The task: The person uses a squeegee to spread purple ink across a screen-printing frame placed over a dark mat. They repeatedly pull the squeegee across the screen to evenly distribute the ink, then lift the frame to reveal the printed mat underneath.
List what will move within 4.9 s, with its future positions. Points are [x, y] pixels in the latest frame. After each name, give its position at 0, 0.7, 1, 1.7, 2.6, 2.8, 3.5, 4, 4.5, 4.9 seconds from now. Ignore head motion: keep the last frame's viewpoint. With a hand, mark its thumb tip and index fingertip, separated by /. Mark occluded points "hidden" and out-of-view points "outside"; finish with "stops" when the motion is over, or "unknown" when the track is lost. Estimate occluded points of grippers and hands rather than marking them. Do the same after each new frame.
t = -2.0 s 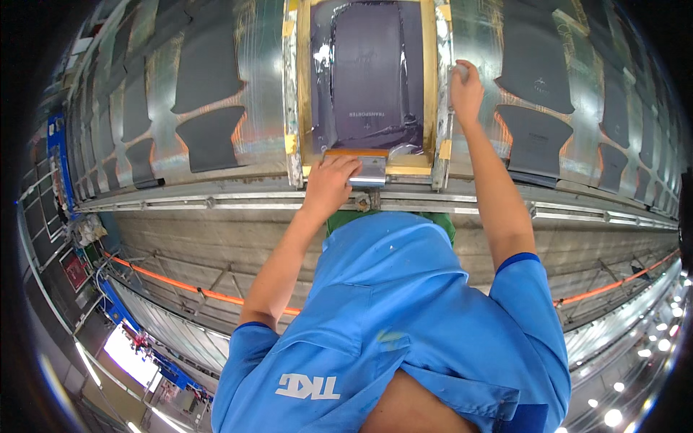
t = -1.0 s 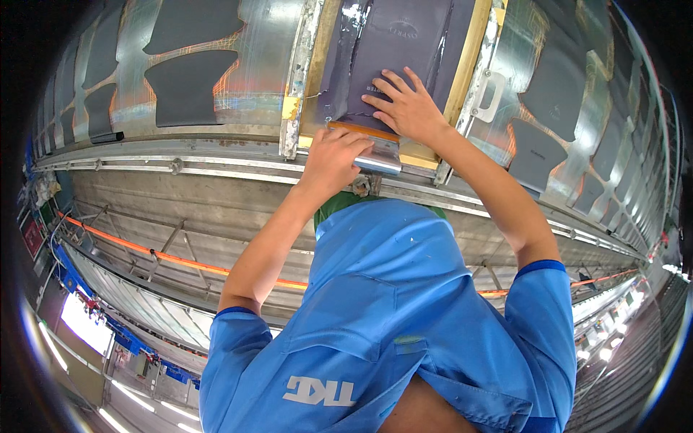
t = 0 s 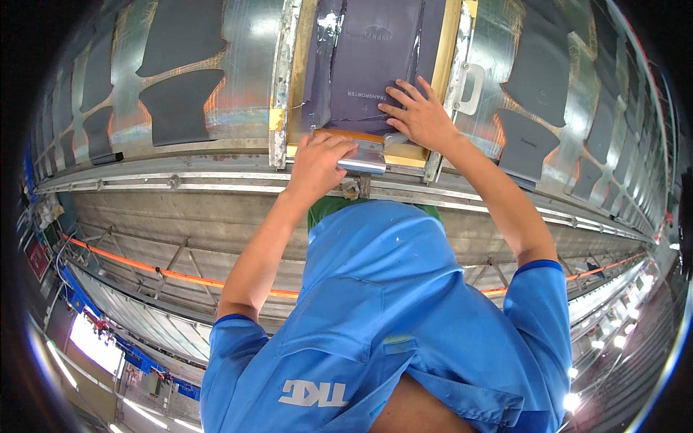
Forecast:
metal squeegee with orange blade: [354, 152] [359, 140] [356, 124] [358, 112] [352, 119] [354, 116] [399, 121] [360, 124] [376, 116] [402, 4]
yellow-edged screen-printing frame with purple mesh: [374, 52] [374, 52] [374, 52] [374, 52] [374, 52] [374, 52] [383, 35] [389, 46] [384, 48] [379, 56]
left hand: [339, 168]/[354, 146] [339, 148]/[356, 131] [338, 134]/[359, 115] [349, 118]/[367, 102] [344, 121]/[359, 106] [342, 119]/[362, 105] [379, 130]/[397, 118] [354, 138]/[351, 118] [367, 122]/[368, 110] [384, 5]/outside
right hand: [389, 120]/[383, 105] [501, 141]/[500, 134] [536, 192]/[538, 187] [530, 197]/[540, 193] [532, 204]/[534, 202] [528, 196]/[534, 195] [483, 61]/[492, 50] [496, 68]/[491, 61] [486, 68]/[482, 62] [486, 70]/[482, 63]

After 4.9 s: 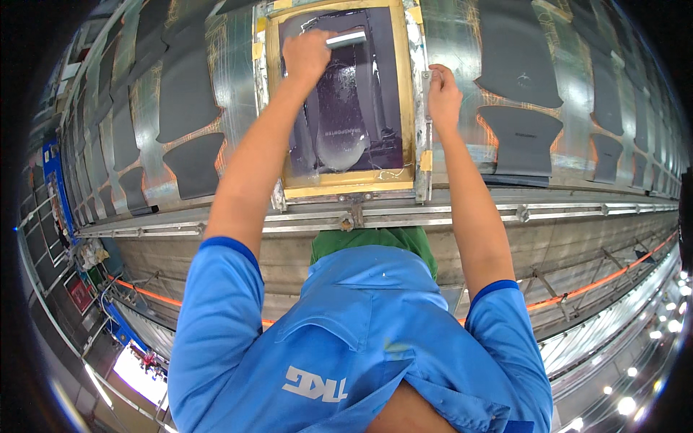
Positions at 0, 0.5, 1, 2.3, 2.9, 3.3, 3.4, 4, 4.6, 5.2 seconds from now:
metal squeegee with orange blade: [340, 41] [343, 130] [347, 108] [313, 197] [249, 192] [228, 194] [230, 199] [217, 124] [228, 156] [211, 77]
yellow-edged screen-printing frame with purple mesh: [341, 93] [344, 88] [346, 87] [305, 118] [228, 120] [229, 121] [228, 122] [225, 130] stops
left hand: [325, 48]/[330, 37] [328, 131]/[340, 122] [331, 105]/[342, 98] [309, 208]/[311, 190] [241, 208]/[245, 190] [222, 213]/[223, 196] [225, 215]/[226, 200] [210, 134]/[213, 120] [217, 165]/[222, 156] [202, 92]/[203, 82]
right hand: [436, 73]/[432, 68] [440, 76]/[437, 71] [439, 84]/[437, 79] [400, 86]/[398, 82] [291, 96]/[290, 91] [283, 95]/[283, 91] [281, 92]/[280, 89] [283, 107]/[286, 104] [281, 102]/[281, 99] [277, 105]/[279, 100]

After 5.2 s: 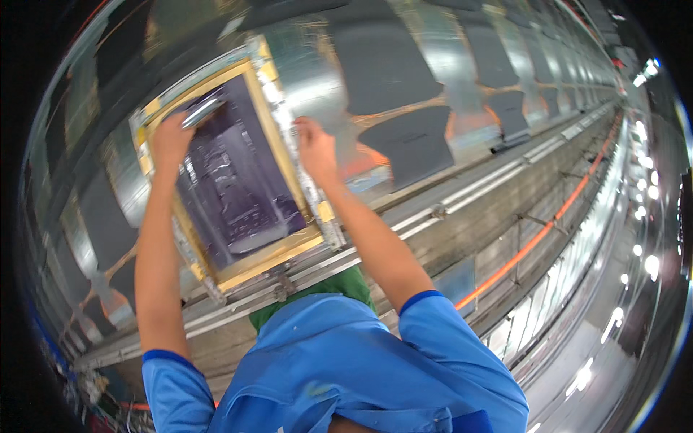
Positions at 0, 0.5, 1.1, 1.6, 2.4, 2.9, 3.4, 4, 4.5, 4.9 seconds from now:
metal squeegee with orange blade: [199, 111] [221, 143] [232, 182] [252, 240] [216, 277] [215, 295] [223, 279] [265, 222] [421, 180] [357, 170]
yellow-edged screen-printing frame with purple mesh: [232, 171] [236, 172] [230, 165] [226, 160] [257, 124] [254, 113] [240, 136] [241, 127] [382, 96] [369, 95]
left hand: [190, 131]/[188, 119] [210, 155]/[213, 142] [218, 193]/[224, 182] [241, 259]/[246, 245] [207, 276]/[207, 263] [207, 293]/[204, 278] [213, 284]/[214, 267] [257, 246]/[256, 224] [407, 196]/[415, 174] [355, 188]/[345, 175]
right hand: [298, 128]/[296, 123] [319, 132]/[315, 129] [311, 116]/[307, 114] [294, 111]/[292, 104] [268, 135]/[274, 116] [268, 145]/[274, 125] [267, 146]/[273, 126] [291, 87]/[287, 81] [434, 54]/[429, 50] [444, 69]/[439, 65]

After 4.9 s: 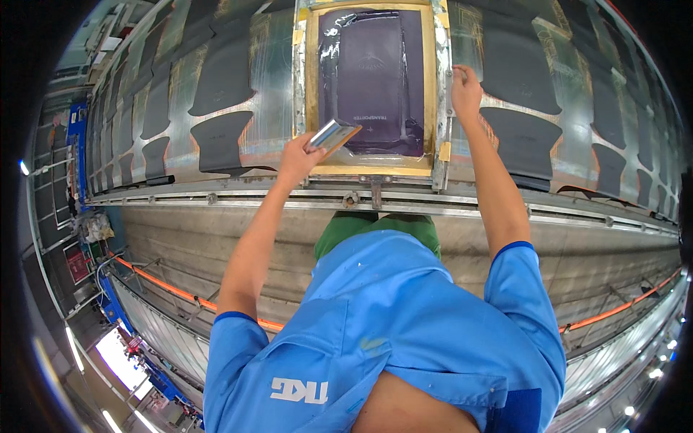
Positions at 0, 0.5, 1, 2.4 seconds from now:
metal squeegee with orange blade: [332, 139] [353, 168] [358, 109] [362, 36]
left hand: [323, 152]/[321, 139] [338, 183]/[350, 164] [348, 125]/[361, 107] [352, 38]/[357, 34]

